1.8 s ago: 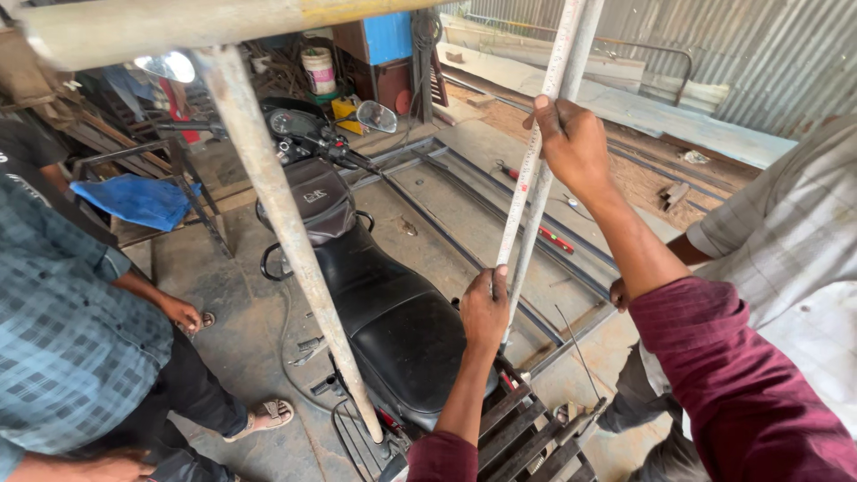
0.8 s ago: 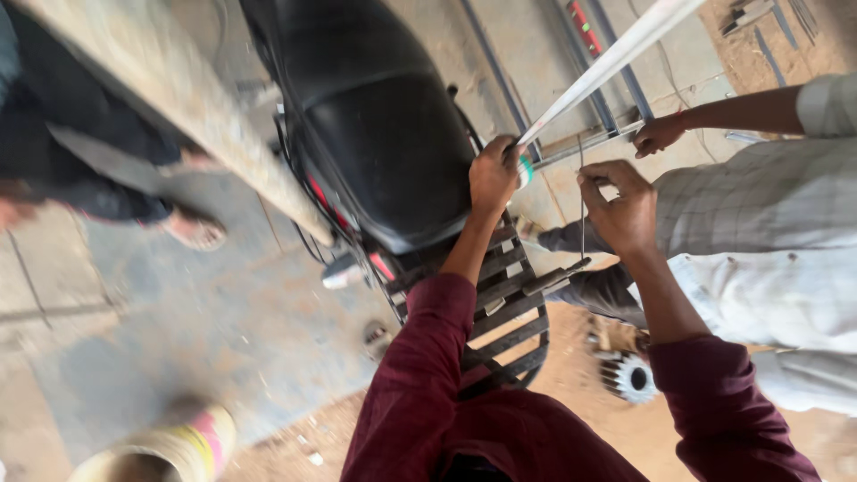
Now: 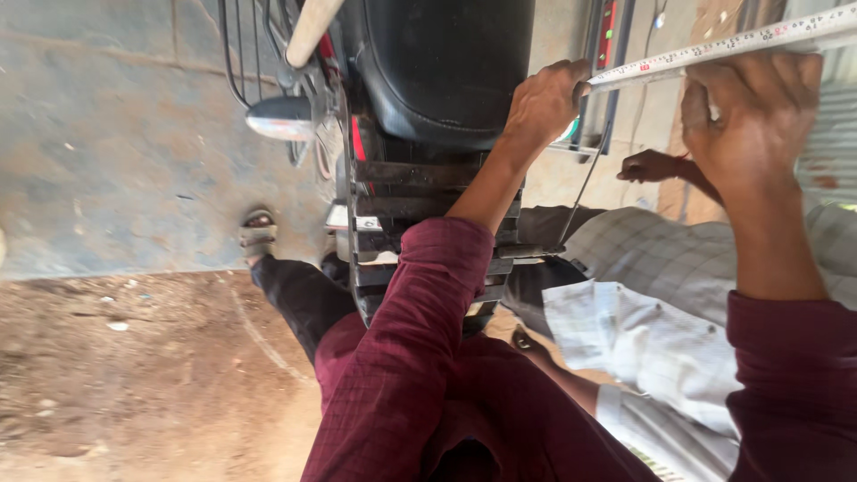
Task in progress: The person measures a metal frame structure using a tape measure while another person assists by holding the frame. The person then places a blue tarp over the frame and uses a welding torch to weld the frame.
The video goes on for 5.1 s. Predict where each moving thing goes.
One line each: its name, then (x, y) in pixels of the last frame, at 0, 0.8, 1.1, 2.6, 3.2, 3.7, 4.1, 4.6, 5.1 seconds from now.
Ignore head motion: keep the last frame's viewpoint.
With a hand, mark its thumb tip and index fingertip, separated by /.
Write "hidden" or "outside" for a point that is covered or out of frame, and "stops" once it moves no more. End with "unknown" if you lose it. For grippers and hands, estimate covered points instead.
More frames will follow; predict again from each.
white and green tape measure: (568, 129) (579, 102) (579, 97) (586, 87) (582, 83) (586, 79) (590, 76) (578, 84) (559, 132)
left hand: (582, 85)/(585, 77) (588, 57)/(603, 40) (582, 54)/(609, 22) (594, 28)/outside (590, 20)/outside (596, 17)/outside (594, 13)/outside (589, 25)/(603, 6) (573, 39)/(559, 51)
right hand: (709, 100)/(697, 90) (768, 40)/(763, 33) (767, 29)/(771, 24) (780, 1)/outside outside outside outside outside (631, 188)/(626, 177)

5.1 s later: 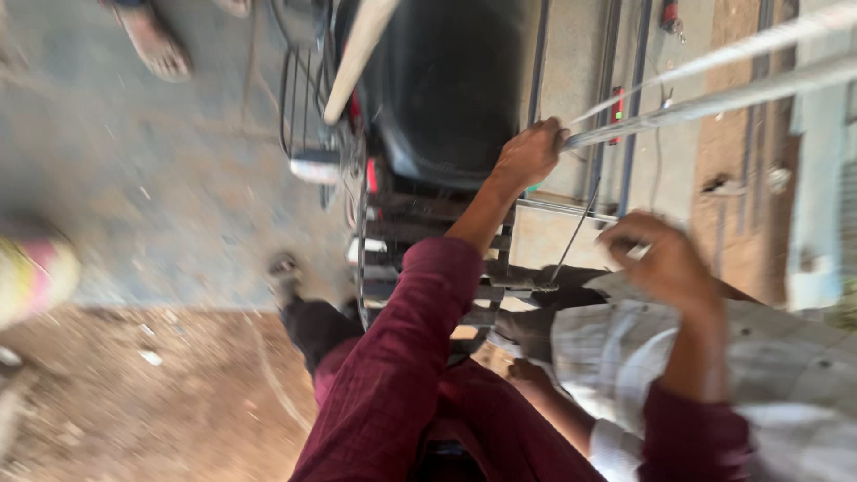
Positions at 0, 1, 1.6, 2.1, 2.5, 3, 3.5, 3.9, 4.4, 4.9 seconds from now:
white and green tape measure: (551, 200) (505, 285) (508, 123) (502, 105) (515, 109) (509, 102) (517, 155) (480, 243) (456, 248) (463, 247)
left hand: (565, 129)/(555, 137) (517, 207)/(508, 227) (477, 230)/(446, 195) (379, 243)/(369, 221) (357, 252)/(348, 233) (324, 260)/(316, 244) outside (393, 176)/(395, 163) (268, 273)/(256, 267) (225, 283)/(214, 299)
right hand: (610, 250)/(606, 241) (524, 292)/(521, 268) (517, 125)/(522, 118) (511, 108)/(518, 102) (508, 117)/(540, 100) (491, 112)/(537, 83) (501, 164)/(542, 137) (464, 262)/(496, 227) (431, 262)/(487, 226) (438, 264)/(500, 229)

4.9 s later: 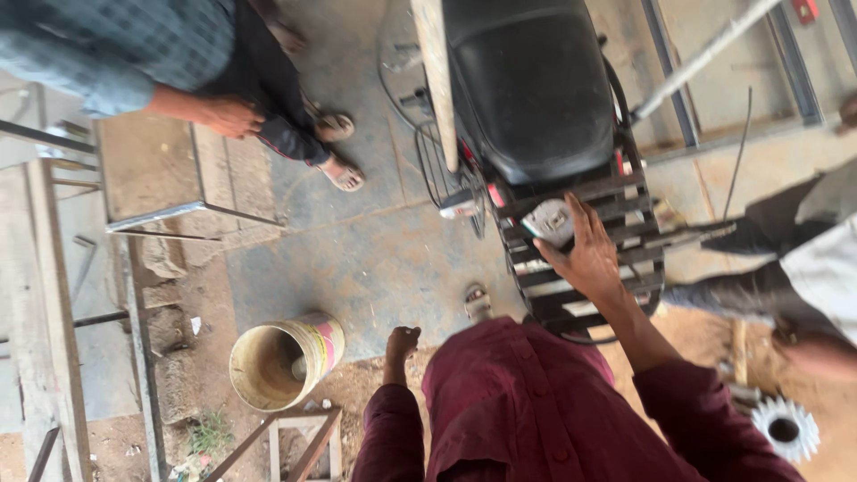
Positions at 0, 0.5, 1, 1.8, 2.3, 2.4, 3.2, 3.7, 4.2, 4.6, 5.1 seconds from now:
white and green tape measure: (549, 222) (556, 231) (561, 219) (563, 218) (563, 221) (563, 221) (563, 217) (563, 215) (568, 231) stops
folded blue tarp: hidden hidden hidden hidden hidden hidden hidden hidden (582, 33) (583, 61) (574, 108)
left hand: (421, 323)/(420, 336) (316, 170)/(326, 161) (391, 182)/(400, 174) (509, 229)/(503, 222) (511, 218)/(479, 211) (519, 195)/(475, 184) outside outside/(387, 25) (486, 80)/(489, 71) (498, 136)/(504, 120) (483, 187)/(475, 176)
right hand: (537, 244)/(572, 193) (547, 257)/(573, 200) (556, 250)/(575, 194) (559, 247)/(579, 191) (559, 247)/(576, 191) (560, 247)/(577, 191) (564, 246)/(575, 192) (571, 237)/(581, 184) (642, 27)/outside (627, 96)/(678, 67) (599, 217)/(625, 202)

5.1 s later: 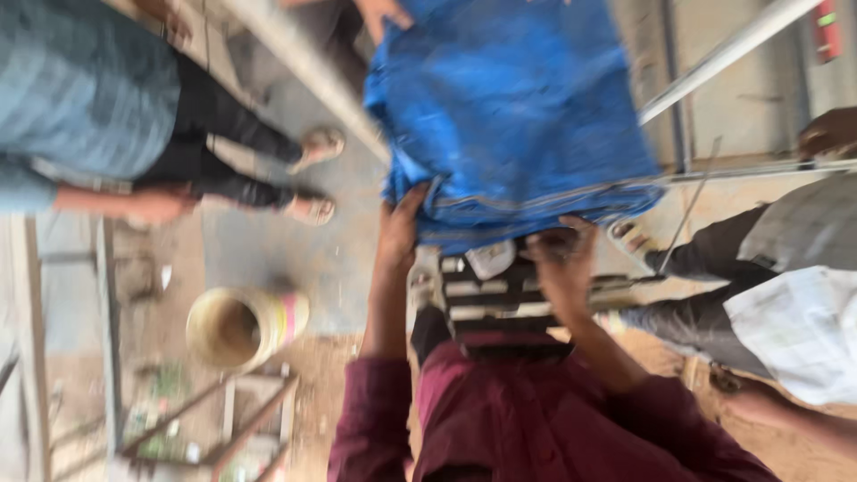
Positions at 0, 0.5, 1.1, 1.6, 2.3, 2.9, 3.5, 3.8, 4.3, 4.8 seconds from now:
folded blue tarp: (516, 114) (510, 94) (519, 91) (512, 93) (504, 87) (507, 91) (470, 130) stops
left hand: (424, 186)/(423, 172) (434, 189)/(429, 180) (495, 115)/(449, 82) (483, 113)/(421, 96) (486, 132)/(422, 127) (494, 152)/(442, 128) (506, 202)/(466, 165) (466, 213)/(446, 193) (406, 258)/(400, 267) (362, 323)/(355, 340)
right hand: (533, 228)/(561, 216) (533, 135)/(562, 86) (528, 150)/(574, 105) (533, 123)/(595, 94) (566, 109)/(608, 110) (561, 130)/(607, 109) (518, 216)/(556, 168) (528, 280)/(541, 272) (531, 277)/(545, 298) (531, 275)/(541, 301)

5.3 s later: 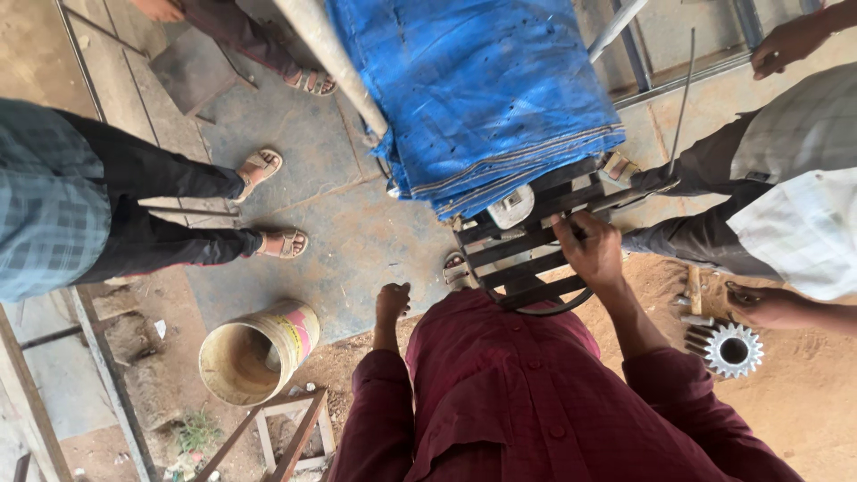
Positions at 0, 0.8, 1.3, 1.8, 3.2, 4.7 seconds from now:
left hand: (408, 281)/(408, 292) (377, 203)/(373, 200) (390, 113)/(364, 104) (382, 117)/(357, 106) (346, 195)/(358, 191) (587, 167)/(558, 129)
right hand: (560, 217)/(570, 238) (565, 215)/(579, 236) (560, 216)/(573, 228) (588, 206)/(586, 225) (702, 105)/(694, 112) (737, 14)/(739, 5)

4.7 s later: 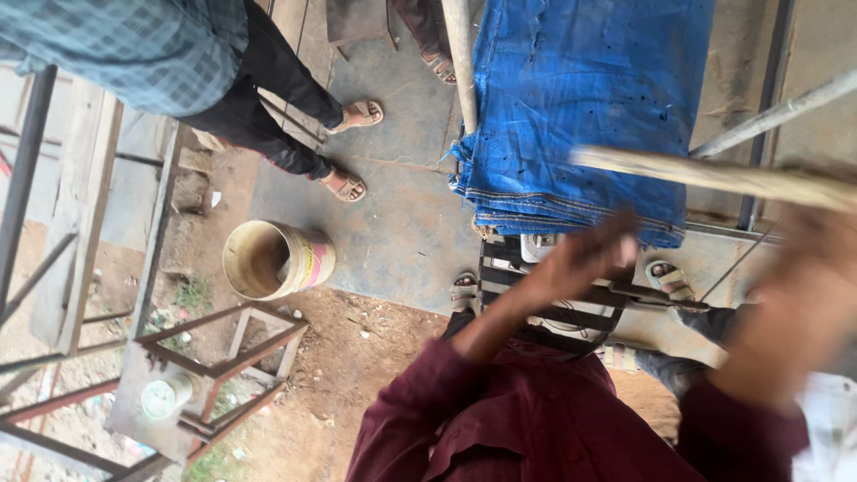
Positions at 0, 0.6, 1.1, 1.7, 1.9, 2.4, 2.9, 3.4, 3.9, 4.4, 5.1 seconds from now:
short metal pipe: (730, 178) (638, 113) (627, 108) (628, 110) (629, 115) (626, 108) (633, 110) (634, 110) (644, 104) stops
black welding electrode holder with rod: (640, 293) (640, 293) (640, 293) (640, 293) (640, 293) (640, 293) (679, 302) (702, 306) (763, 356) (754, 371) (751, 373)
left hand: (631, 252)/(627, 210) (569, 104)/(570, 102) (560, 101)/(566, 102) (589, 107)/(590, 106) (596, 107)/(595, 106) (594, 104)/(590, 99) (595, 105)/(595, 103) (597, 104)/(594, 103) (599, 99)/(599, 97) (606, 96)/(603, 92) (606, 93)/(606, 98)
right hand: (843, 199)/(851, 193) (669, 108)/(664, 103) (665, 104)/(658, 98) (667, 107)/(657, 102) (674, 114)/(655, 109) (667, 328)/(669, 320) (630, 321)/(637, 290) (648, 322)/(657, 308) (708, 366)/(705, 340) (688, 368)/(687, 349) (683, 366)/(680, 350)

